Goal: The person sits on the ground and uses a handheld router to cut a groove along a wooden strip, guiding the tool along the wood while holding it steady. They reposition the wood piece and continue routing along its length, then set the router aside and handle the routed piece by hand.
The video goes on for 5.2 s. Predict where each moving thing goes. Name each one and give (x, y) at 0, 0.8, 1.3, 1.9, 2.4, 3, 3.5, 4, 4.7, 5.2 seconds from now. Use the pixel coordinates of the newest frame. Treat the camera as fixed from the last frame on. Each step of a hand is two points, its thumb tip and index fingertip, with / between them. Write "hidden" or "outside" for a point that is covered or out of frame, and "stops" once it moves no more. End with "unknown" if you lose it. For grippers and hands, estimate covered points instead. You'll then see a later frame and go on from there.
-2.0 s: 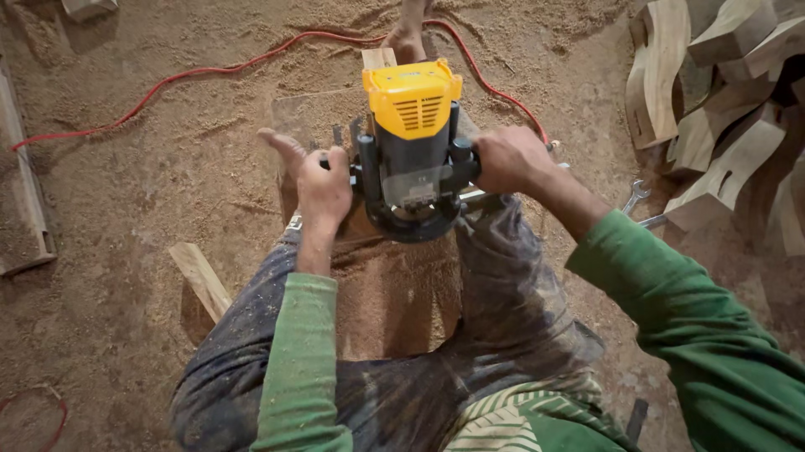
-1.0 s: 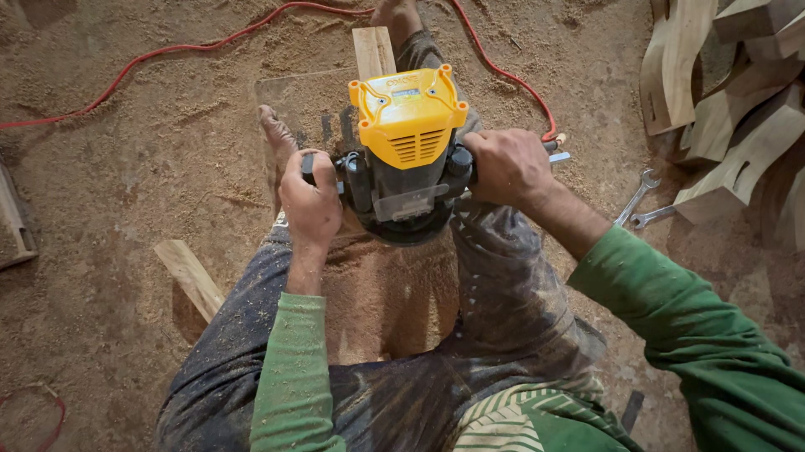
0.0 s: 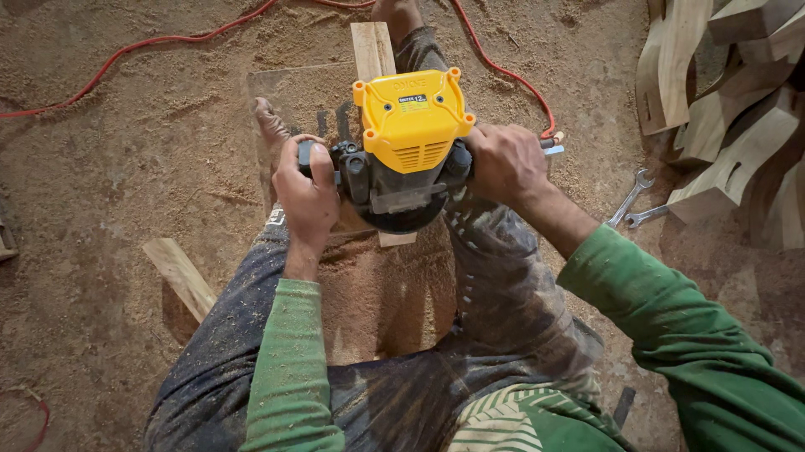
yellow and black handheld router: (406, 146) (393, 131) (397, 120) (403, 108) (403, 85) (398, 66) (385, 43) (391, 9) outside outside
left hand: (316, 145)/(323, 149) (297, 125)/(300, 119) (306, 112)/(305, 105) (309, 94)/(307, 84) (307, 67)/(308, 57) (300, 32)/(303, 26) (290, 17)/(289, 6) outside outside outside
right hand: (454, 166)/(477, 142) (425, 140)/(449, 125) (429, 132)/(455, 117) (438, 99)/(461, 104) (444, 71)/(460, 66) (442, 51)/(462, 64) (428, 31)/(445, 33) (418, 6)/(446, 11) outside outside

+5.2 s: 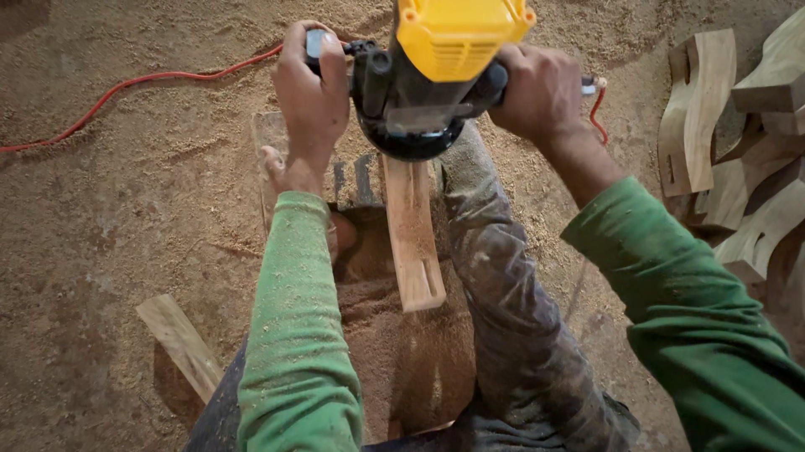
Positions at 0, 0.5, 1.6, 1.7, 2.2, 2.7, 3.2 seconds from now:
yellow and black handheld router: (434, 69) (421, 36) outside outside outside (546, 1) outside
left hand: (327, 38)/(332, 43) outside/(335, 3) outside outside outside outside outside
right hand: (477, 68)/(500, 71) (466, 38)/(492, 24) outside outside outside outside outside

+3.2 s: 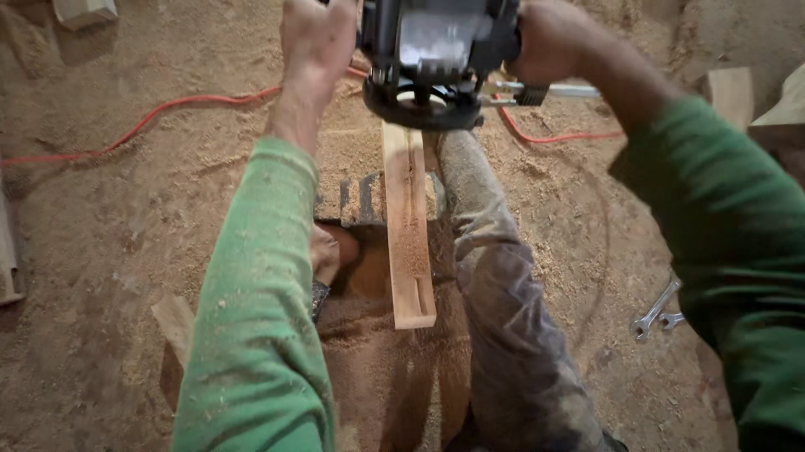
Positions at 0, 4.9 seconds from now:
yellow and black handheld router: (434, 53) (581, 70)
right hand: (514, 59)/(512, 49) (562, 100)/(596, 65)

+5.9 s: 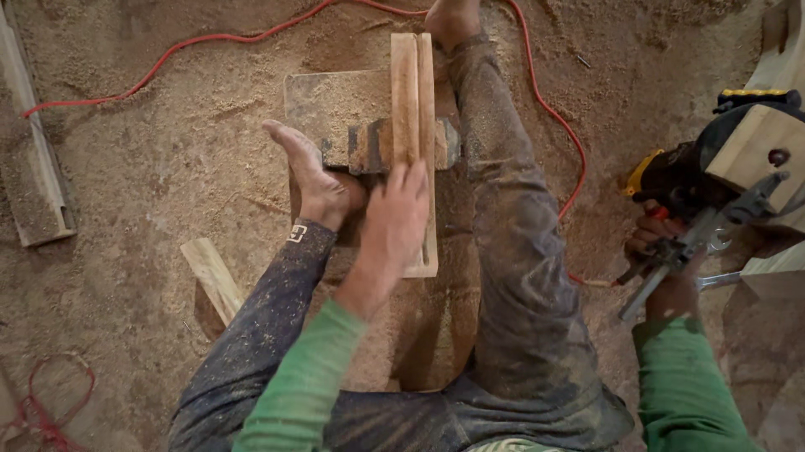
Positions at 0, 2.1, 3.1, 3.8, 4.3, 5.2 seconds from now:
yellow and black handheld router: (723, 169) (710, 155) (664, 156) stops
grooved curved wooden strip: (413, 153) (414, 155) (327, 53) (334, 152) (343, 147) (363, 134)
metal vise on a base board: (382, 146) (436, 147) (306, 113) (369, 151) (380, 165) (394, 142)
left hand: (422, 200)/(423, 172) (425, 44)/(423, 29) (209, 8)/(213, 12) (306, 221)/(309, 229) (327, 195)/(310, 184) (371, 183)/(350, 170)
right hand: (695, 209)/(659, 208) (634, 178)/(626, 173) (376, 108)/(408, 90) (351, 98)/(359, 76) (351, 151)/(365, 126) (360, 130)/(357, 120)

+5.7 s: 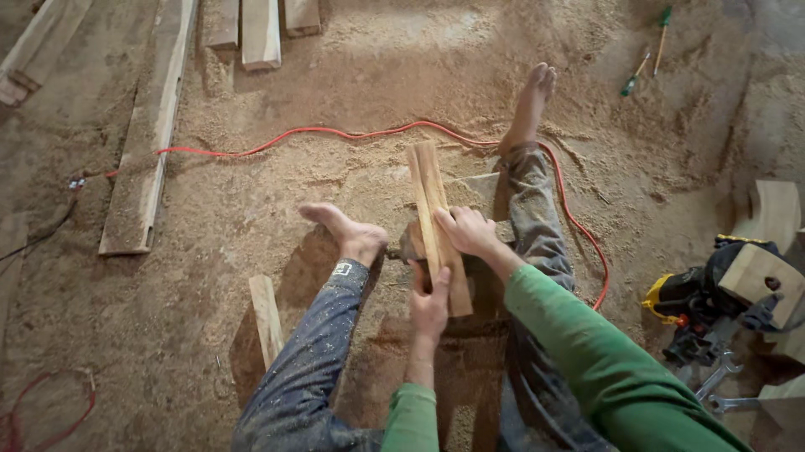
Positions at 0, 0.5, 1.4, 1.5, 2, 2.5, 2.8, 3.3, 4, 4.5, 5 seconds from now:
yellow and black handheld router: (723, 291) (723, 291) (723, 291) (723, 291) (723, 291) (723, 291) (723, 291) (761, 295) (706, 285) (551, 315) (498, 310)
grooved curved wooden strip: (438, 229) (434, 223) (432, 229) (432, 229) (435, 228) (437, 226) (437, 226) (466, 233) (477, 226) stops
left hand: (444, 269)/(439, 260) (448, 295)/(441, 289) (537, 367)/(524, 360) (523, 348)/(512, 340) (423, 248)/(417, 239) (427, 315)/(425, 300) (423, 276)/(400, 259) (462, 275)/(461, 270) (452, 306)/(423, 276) (441, 293)/(443, 288) (407, 310)/(410, 300)
right hand: (441, 223)/(437, 215) (437, 215)/(434, 208) (431, 211)/(440, 213) (429, 209)/(442, 215) (432, 208)/(444, 217) (642, 274)/(635, 257) (765, 367)/(751, 361) (706, 324)/(685, 316) (687, 347)/(688, 352) (602, 292)/(589, 281) (551, 311)/(539, 263)

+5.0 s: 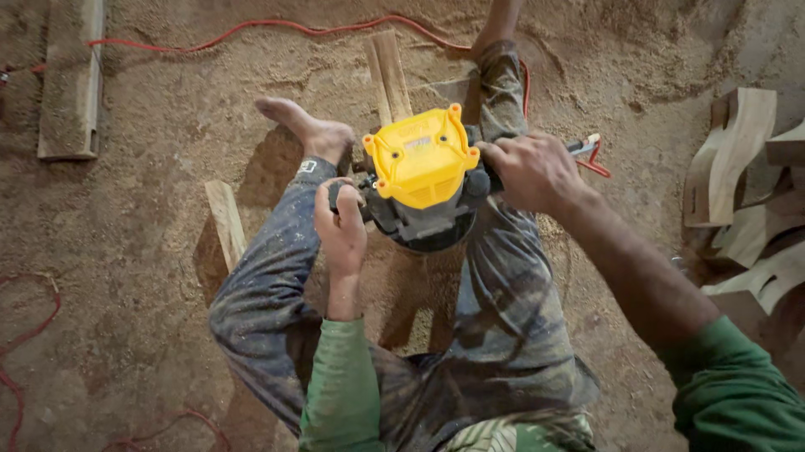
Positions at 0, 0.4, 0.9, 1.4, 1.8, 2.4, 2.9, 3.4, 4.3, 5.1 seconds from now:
yellow and black handheld router: (421, 176) (418, 182) (419, 183) (420, 188) (422, 186) (420, 165) (417, 157) (414, 144) (400, 104) (391, 68)
left hand: (343, 189)/(348, 183) (339, 191)/(345, 187) (341, 186)/(346, 187) (341, 187)/(347, 193) (342, 186)/(349, 191) (340, 171)/(347, 177) (338, 160)/(345, 165) (336, 149)/(344, 154) (329, 118)/(337, 123) (326, 90)/(335, 103)
right hand: (488, 195)/(481, 147) (487, 190)/(476, 153) (477, 202)/(482, 168) (483, 185)/(484, 175) (484, 189)/(483, 173) (485, 178)/(485, 168) (480, 165)/(486, 159) (480, 151)/(486, 153) (477, 125)/(482, 127) (476, 99)/(478, 99)

